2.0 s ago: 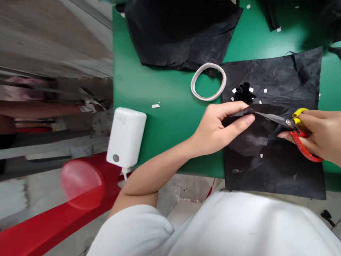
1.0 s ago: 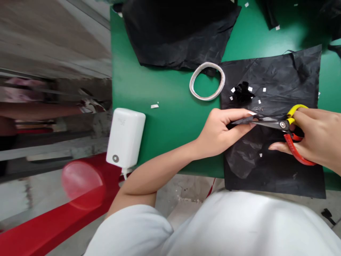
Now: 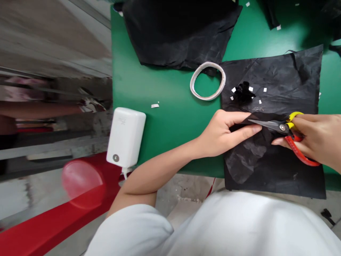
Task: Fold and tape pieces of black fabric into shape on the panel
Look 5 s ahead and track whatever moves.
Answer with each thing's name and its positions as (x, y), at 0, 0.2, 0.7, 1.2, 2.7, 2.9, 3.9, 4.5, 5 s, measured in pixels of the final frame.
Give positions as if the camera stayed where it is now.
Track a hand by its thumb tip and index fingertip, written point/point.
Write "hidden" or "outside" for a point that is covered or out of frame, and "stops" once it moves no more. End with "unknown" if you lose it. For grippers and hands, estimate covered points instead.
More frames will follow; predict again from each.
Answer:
scissors with red and yellow handles: (283, 128) (284, 126) (285, 124) (284, 127) (286, 135) (283, 136) (284, 137) (303, 121) (305, 118)
small black fabric piece: (247, 154) (253, 144) (254, 139) (255, 144) (236, 164) stops
narrow black fabric strip: hidden hidden (271, 112) (276, 111) (273, 119) (270, 122) (256, 113) (249, 116) (249, 116)
left hand: (266, 132)/(265, 131) (264, 127)/(257, 133) (260, 118)/(255, 128) (261, 122)/(259, 128) (259, 134)/(262, 134) (257, 129)/(269, 115) (246, 126)/(253, 119) (230, 95)/(235, 95) (221, 89)/(229, 80)
right hand: (277, 139)/(306, 139) (278, 137)/(307, 139) (274, 140)/(309, 139) (272, 142)/(303, 137) (281, 134)/(310, 138) (279, 136)/(305, 137) (278, 138)/(307, 139) (287, 124)/(322, 135) (288, 123)/(323, 134)

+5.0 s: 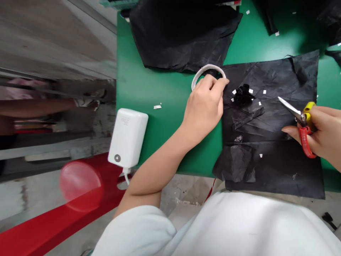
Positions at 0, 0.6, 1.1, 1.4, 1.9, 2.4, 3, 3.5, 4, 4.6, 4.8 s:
scissors with red and yellow handles: (303, 119) (301, 117) (295, 115) (293, 118) (290, 119) (289, 119) (288, 121) (287, 121) (291, 109) (295, 98) (295, 97)
white tape roll: (209, 81) (222, 66) (243, 80) (244, 83) (246, 87) (249, 91) (250, 90) (248, 89) (237, 82) (208, 90) (208, 90)
left hand: (222, 91)/(230, 82) (231, 84)/(232, 77) (246, 107)/(257, 105) (247, 111)/(259, 108) (249, 115)/(261, 114) (248, 118)/(261, 119) (249, 119)/(260, 120) (248, 118)/(258, 121) (243, 111)/(249, 113) (226, 97)/(228, 81) (226, 97)/(228, 80)
right hand: (286, 124)/(320, 134) (285, 123)/(319, 133) (278, 126)/(316, 132) (277, 127)/(312, 130) (287, 118)/(311, 127) (296, 115)/(315, 129) (307, 125)/(316, 134) (308, 126)/(316, 134) unknown

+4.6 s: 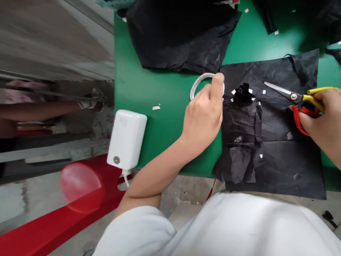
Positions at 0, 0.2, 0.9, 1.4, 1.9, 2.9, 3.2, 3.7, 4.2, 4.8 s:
scissors with red and yellow handles: (295, 97) (295, 97) (292, 96) (289, 96) stops
left hand: (225, 98)/(227, 81) (225, 97)/(227, 80) (259, 134)/(264, 130) (260, 141)/(267, 135) (260, 139)/(268, 137) (257, 126)/(260, 126) (259, 124)/(256, 119) (261, 123)/(245, 116) (261, 124)/(244, 118) (256, 122)/(242, 119)
right hand: (302, 110)/(317, 99) (298, 110)/(314, 98) (292, 109)/(306, 98) (286, 110)/(287, 101) (266, 109)/(267, 109) (264, 122)/(260, 120) (261, 122)/(262, 115) (260, 123)/(262, 122) (261, 123)/(258, 124) (261, 121)/(261, 126)

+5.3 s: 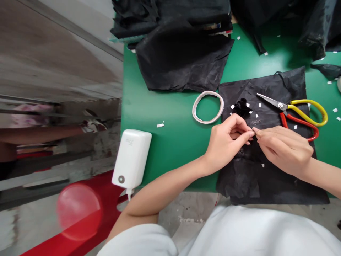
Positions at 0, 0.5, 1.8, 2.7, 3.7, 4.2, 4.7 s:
narrow black fabric strip: (255, 137) (255, 140) (258, 145) stops
left hand: (255, 134)/(244, 133) (254, 133)/(248, 135) (262, 140)/(256, 140) (259, 137)/(255, 141) (259, 140)/(257, 142) (261, 141)/(255, 141) (263, 142)/(256, 142)
right hand: (258, 140)/(259, 148) (259, 143)/(261, 152) (262, 133)/(262, 140) (260, 136)/(260, 141) (262, 137)/(262, 143) stops

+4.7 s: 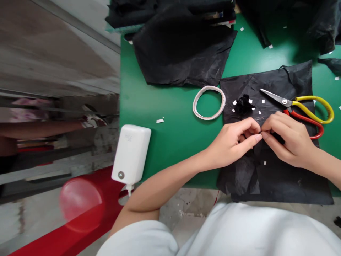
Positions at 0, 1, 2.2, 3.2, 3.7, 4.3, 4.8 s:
right hand: (262, 135)/(266, 139) (264, 131)/(268, 140) (266, 136)/(264, 142) (265, 137)/(270, 143) (264, 138)/(265, 145) (265, 138)/(268, 146) (265, 138)/(269, 146)

